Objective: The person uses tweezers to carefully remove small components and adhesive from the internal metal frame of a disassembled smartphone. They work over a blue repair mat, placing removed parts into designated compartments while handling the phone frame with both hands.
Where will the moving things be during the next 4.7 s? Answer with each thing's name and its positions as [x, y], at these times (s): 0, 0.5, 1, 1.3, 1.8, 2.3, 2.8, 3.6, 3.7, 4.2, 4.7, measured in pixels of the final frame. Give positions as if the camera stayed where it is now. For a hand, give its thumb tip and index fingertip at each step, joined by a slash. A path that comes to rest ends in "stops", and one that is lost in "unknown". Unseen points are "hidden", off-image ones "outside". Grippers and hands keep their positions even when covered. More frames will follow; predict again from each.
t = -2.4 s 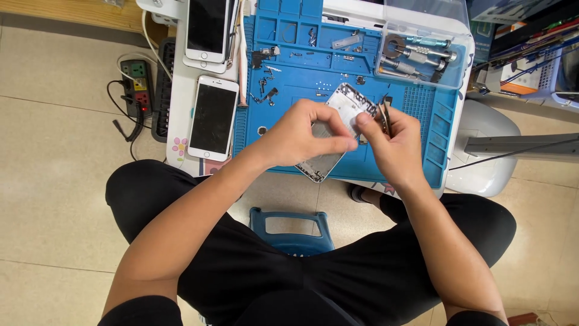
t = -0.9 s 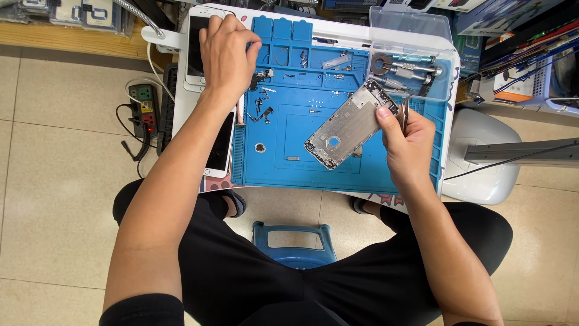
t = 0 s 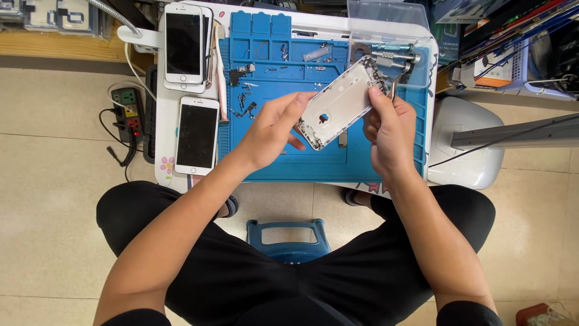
silver phone back housing: [343, 103] [313, 135] [299, 130] [304, 133] [304, 138] [301, 139] [300, 139] [298, 138] [298, 138] [299, 135] [297, 133]
curved metal tweezers: [394, 91] [357, 107] [325, 134] [312, 152] stops
left hand: [305, 96]/[329, 97] [292, 102]/[327, 103] [289, 105]/[308, 91] [291, 106]/[312, 95] [293, 110]/[317, 103] [291, 111]/[314, 104] [290, 111]/[312, 103] [287, 111]/[309, 102] [288, 110]/[310, 101] [285, 112]/[304, 98] [282, 109]/[303, 95]
right hand: [373, 89]/[375, 110] [335, 112]/[343, 130] [331, 133]/[317, 129] [308, 152]/[306, 149] [307, 152]/[304, 155] [304, 154]/[301, 156] [303, 154]/[298, 156] [299, 154]/[296, 154] [298, 155]/[295, 155] [301, 156]/[300, 155] [299, 157]/[302, 154]

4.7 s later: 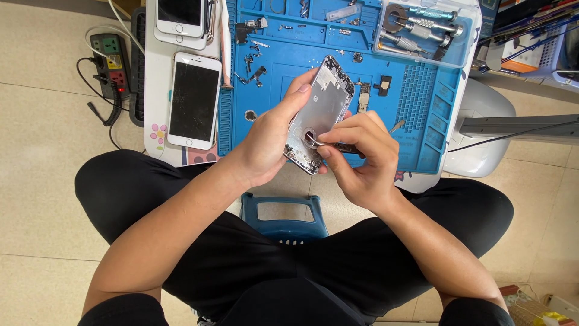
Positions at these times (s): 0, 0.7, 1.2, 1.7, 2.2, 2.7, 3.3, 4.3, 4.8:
left hand: [306, 84]/[329, 67] [308, 85]/[331, 69] [309, 84]/[332, 68] [313, 88]/[338, 74] [311, 87]/[330, 72] [311, 88]/[330, 72] [312, 89]/[333, 75] [311, 93]/[332, 79] [315, 92]/[338, 81]
right hand: [321, 145]/[323, 141] [322, 143]/[325, 143] [320, 148]/[322, 147] [320, 149]/[320, 151] [320, 145]/[320, 147] [317, 147]/[318, 148] [318, 149]/[317, 150] [317, 148]/[317, 151] [316, 152]/[318, 156]

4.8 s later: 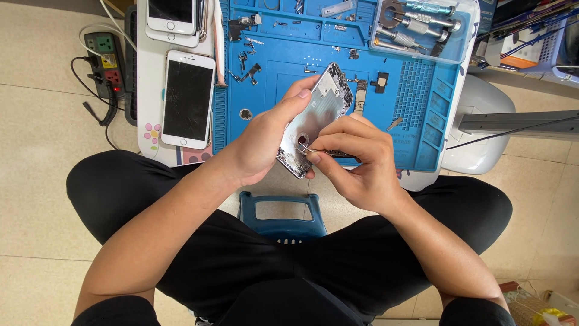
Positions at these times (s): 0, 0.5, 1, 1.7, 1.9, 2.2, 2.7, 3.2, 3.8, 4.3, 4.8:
silver phone back housing: [314, 120] [314, 118] [314, 119] [314, 119] [315, 115] [316, 113] [318, 109] [319, 108] [319, 114] stops
right hand: [309, 152]/[311, 155] [311, 144]/[310, 152] [309, 146]/[309, 154] [311, 147]/[310, 152] [312, 143]/[311, 148] [312, 140]/[311, 146] [313, 140]/[312, 153] [312, 140]/[313, 151] [310, 143]/[309, 149] [312, 142]/[311, 147] [311, 140]/[311, 143]

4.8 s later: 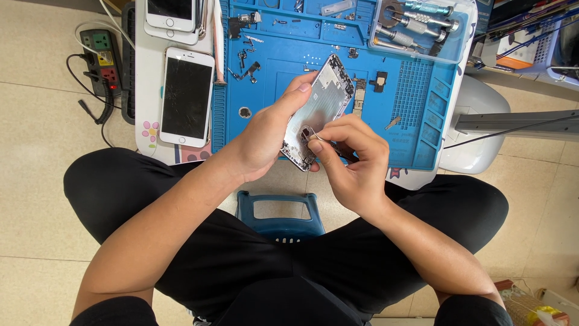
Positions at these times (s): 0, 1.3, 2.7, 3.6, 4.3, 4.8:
left hand: [309, 81]/[332, 75] [307, 87]/[333, 75] [310, 89]/[335, 76] [309, 91]/[335, 76] stops
right hand: [311, 138]/[311, 142] [312, 140]/[311, 148] [309, 141]/[308, 148] [308, 145]/[306, 150] [308, 148]/[307, 154] [309, 149]/[308, 155]

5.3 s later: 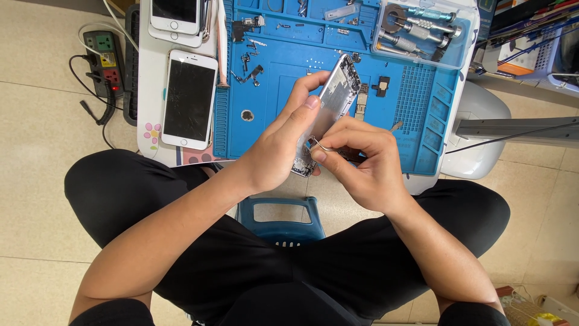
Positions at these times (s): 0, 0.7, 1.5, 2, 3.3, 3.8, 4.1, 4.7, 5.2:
left hand: [315, 98]/[341, 78] [311, 93]/[338, 72] [313, 96]/[333, 67] [307, 92]/[327, 66] [313, 94]/[337, 72] stops
right hand: [310, 150]/[309, 156] [312, 146]/[309, 152] [314, 139]/[312, 146] [316, 139]/[317, 145] [315, 148]/[318, 156] stops

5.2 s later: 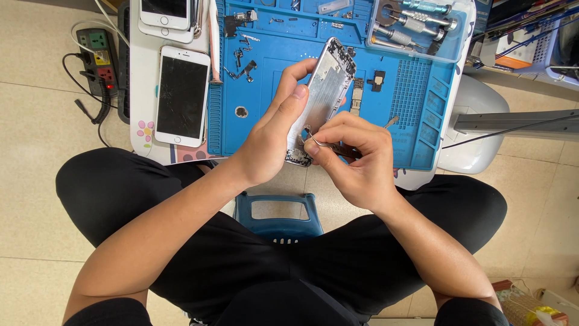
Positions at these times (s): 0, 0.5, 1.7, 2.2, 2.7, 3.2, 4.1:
silver phone back housing: [320, 101] [320, 102] [321, 103] [321, 103] [314, 96] [303, 69] [293, 68]
curved metal tweezers: [330, 147] [329, 147] [331, 146] [330, 144] [348, 141] [358, 170] [363, 116]
left hand: [303, 86]/[326, 65] [303, 87]/[326, 65] [303, 89]/[328, 69] [303, 89]/[325, 70] [291, 74]/[319, 55] [261, 54]/[334, 44] [259, 56]/[317, 44]
right hand: [307, 142]/[309, 149] [306, 141]/[309, 149] [307, 143]/[309, 149] [308, 140]/[309, 147] [331, 138]/[327, 130] [345, 177]/[330, 173] [361, 119]/[355, 118]

